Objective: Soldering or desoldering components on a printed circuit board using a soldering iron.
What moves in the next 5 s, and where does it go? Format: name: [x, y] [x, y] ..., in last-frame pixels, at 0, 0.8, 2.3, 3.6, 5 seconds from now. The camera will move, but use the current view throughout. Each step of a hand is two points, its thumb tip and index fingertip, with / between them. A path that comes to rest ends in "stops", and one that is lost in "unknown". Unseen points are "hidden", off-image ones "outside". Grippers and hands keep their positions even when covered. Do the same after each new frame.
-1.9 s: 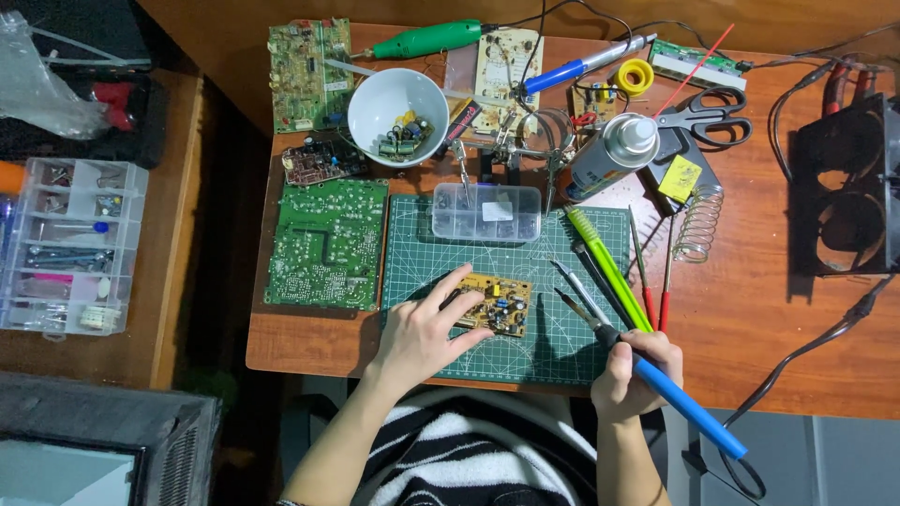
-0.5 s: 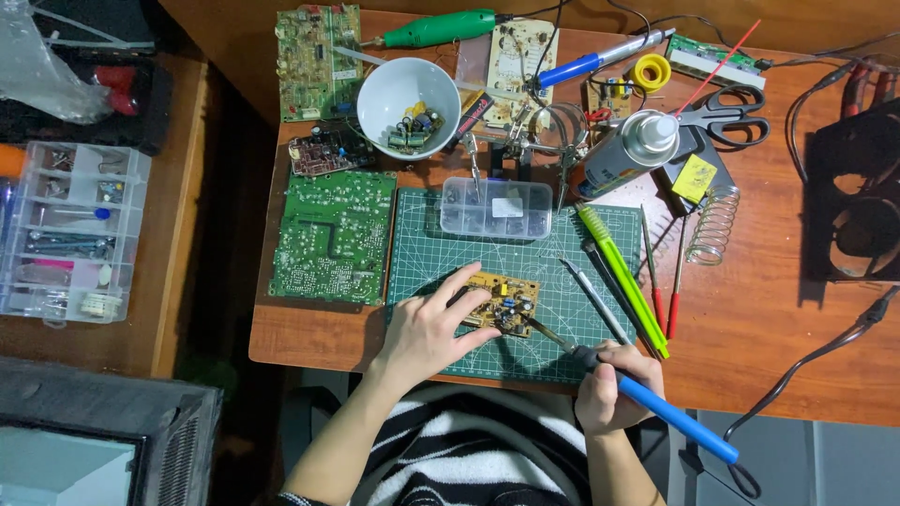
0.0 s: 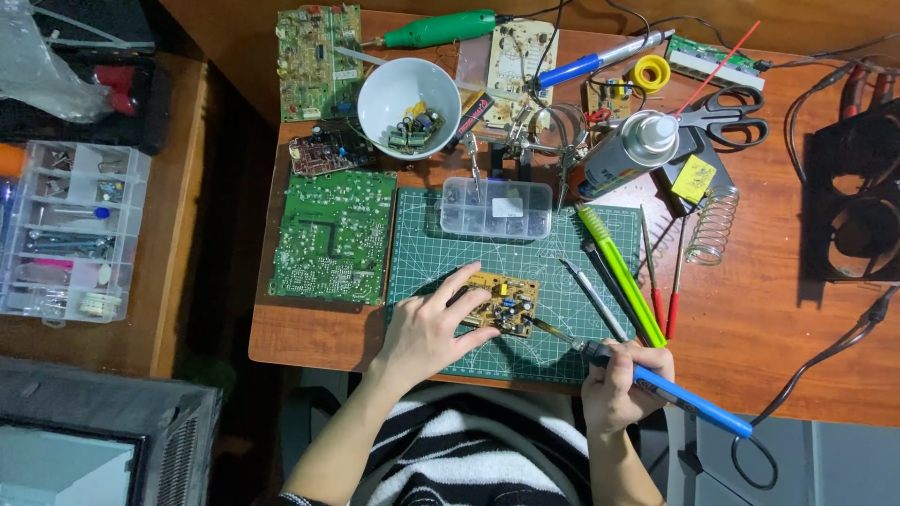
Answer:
blue soldering iron: [647, 378] [631, 366] [637, 358] [631, 365] [632, 373]
left hand: [499, 330]/[485, 297] [499, 331]/[485, 297] [470, 319]/[479, 303] [486, 323]/[482, 312] [486, 319]/[480, 307]
right hand: [621, 344]/[619, 358] [602, 342]/[600, 344] [621, 350]/[604, 333] [604, 347]/[604, 351] [595, 349]/[601, 349]

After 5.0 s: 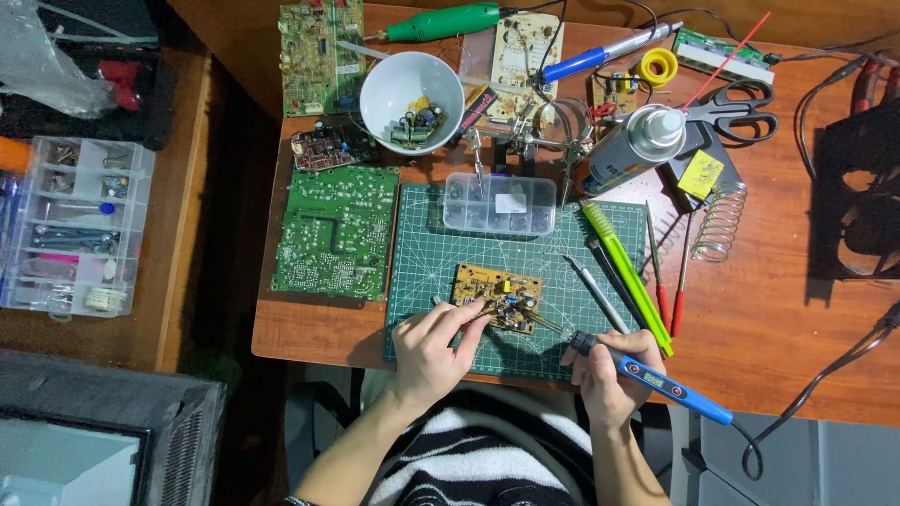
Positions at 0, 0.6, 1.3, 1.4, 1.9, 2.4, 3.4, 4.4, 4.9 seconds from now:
black tweezers: [465, 323] [463, 328] [447, 336] [446, 337] [450, 338] [449, 340] [456, 328] stops
left hand: [488, 316]/[483, 304] [483, 324]/[480, 312] [469, 331]/[464, 322] [467, 332]/[458, 323] [473, 333]/[466, 326] [471, 333]/[467, 323] [478, 323]/[474, 312] stops

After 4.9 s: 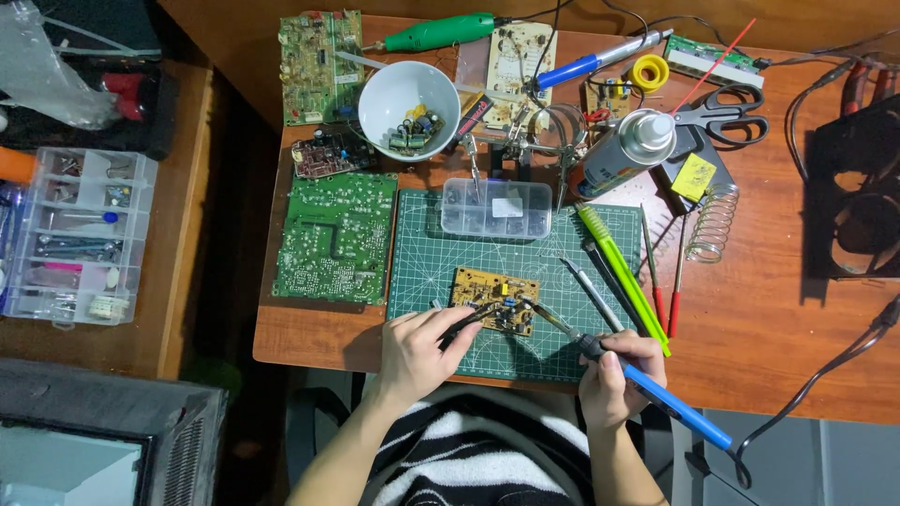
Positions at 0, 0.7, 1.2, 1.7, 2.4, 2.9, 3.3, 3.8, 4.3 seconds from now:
blue soldering iron: [634, 375] [642, 380] [648, 391] [652, 385] [657, 383] [670, 384] [678, 381] [669, 380] [641, 396]
black tweezers: [458, 326] [459, 347] [456, 345] [473, 347] hidden hidden hidden hidden [464, 338]
left hand: [478, 324]/[472, 311] [484, 341]/[484, 323] [479, 335]/[477, 320] [497, 342]/[495, 324] [499, 334]/[496, 323] [496, 332]/[496, 323] [488, 317]/[489, 306] [494, 328]/[495, 318] [469, 340]/[469, 332]
right hand: [608, 353]/[608, 346] [621, 358]/[621, 349] [628, 371]/[620, 369] [639, 362]/[632, 354] [644, 362]/[639, 352] [662, 366]/[652, 355] [672, 366]/[670, 355] [655, 360]/[652, 352] [624, 375]/[622, 369]

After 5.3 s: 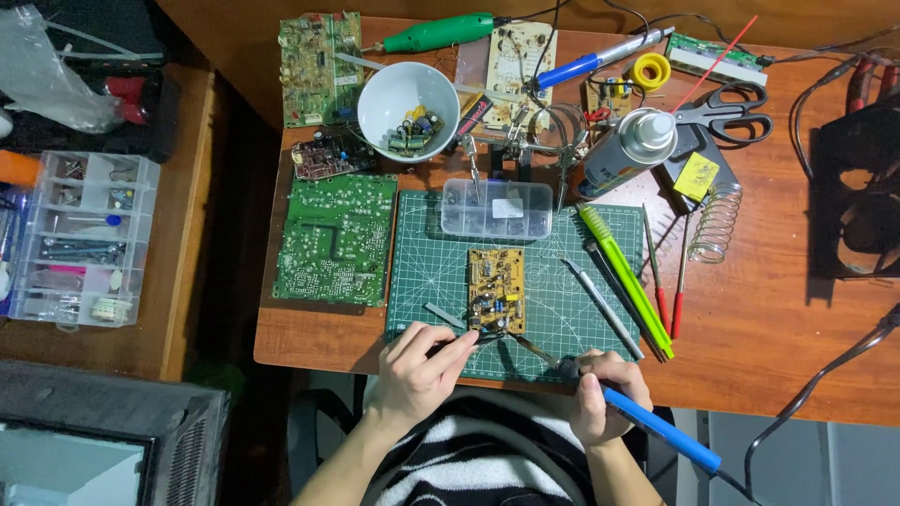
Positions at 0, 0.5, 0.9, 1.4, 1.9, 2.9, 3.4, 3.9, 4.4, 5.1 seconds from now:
blue soldering iron: [620, 403] [628, 390] [627, 386] [623, 383] [623, 384] [628, 386] [624, 380] stops
right hand: [591, 376]/[587, 377] [593, 361]/[591, 367] stops

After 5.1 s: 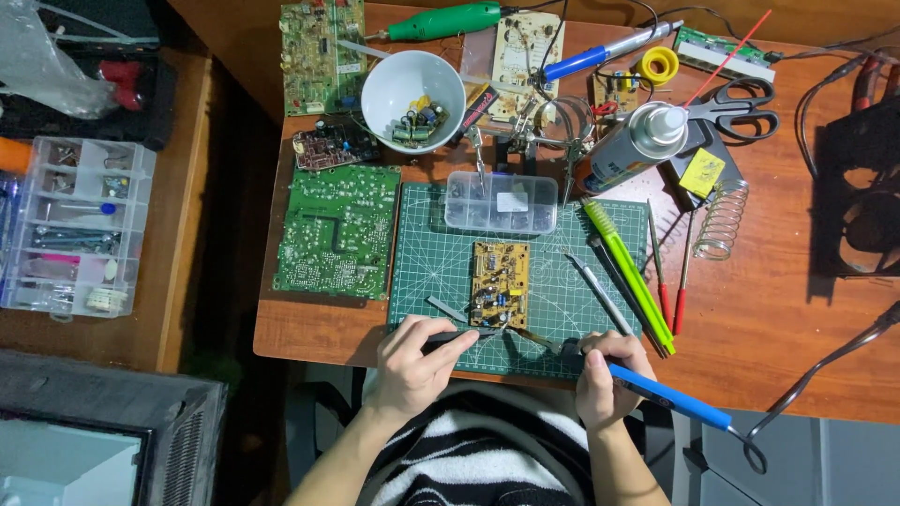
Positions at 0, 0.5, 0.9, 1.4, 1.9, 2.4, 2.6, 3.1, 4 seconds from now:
black tweezers: [454, 336] [456, 336] [456, 336] [457, 336] [457, 336] [457, 337] [456, 338] [452, 339] [450, 318]
left hand: [462, 334]/[473, 330] [463, 334]/[474, 330] [461, 333]/[476, 331] [462, 333]/[477, 330] [460, 332]/[477, 331] [460, 334]/[477, 332] [466, 336]/[476, 332] [466, 336]/[470, 327] [437, 329]/[463, 320]
right hand: [596, 354]/[593, 362] [592, 358]/[591, 364] [591, 357]/[590, 364] [589, 358]/[587, 366] [591, 360]/[589, 368] [597, 359]/[596, 366] [601, 358]/[599, 364] [600, 359]/[598, 365] [613, 354]/[611, 356]

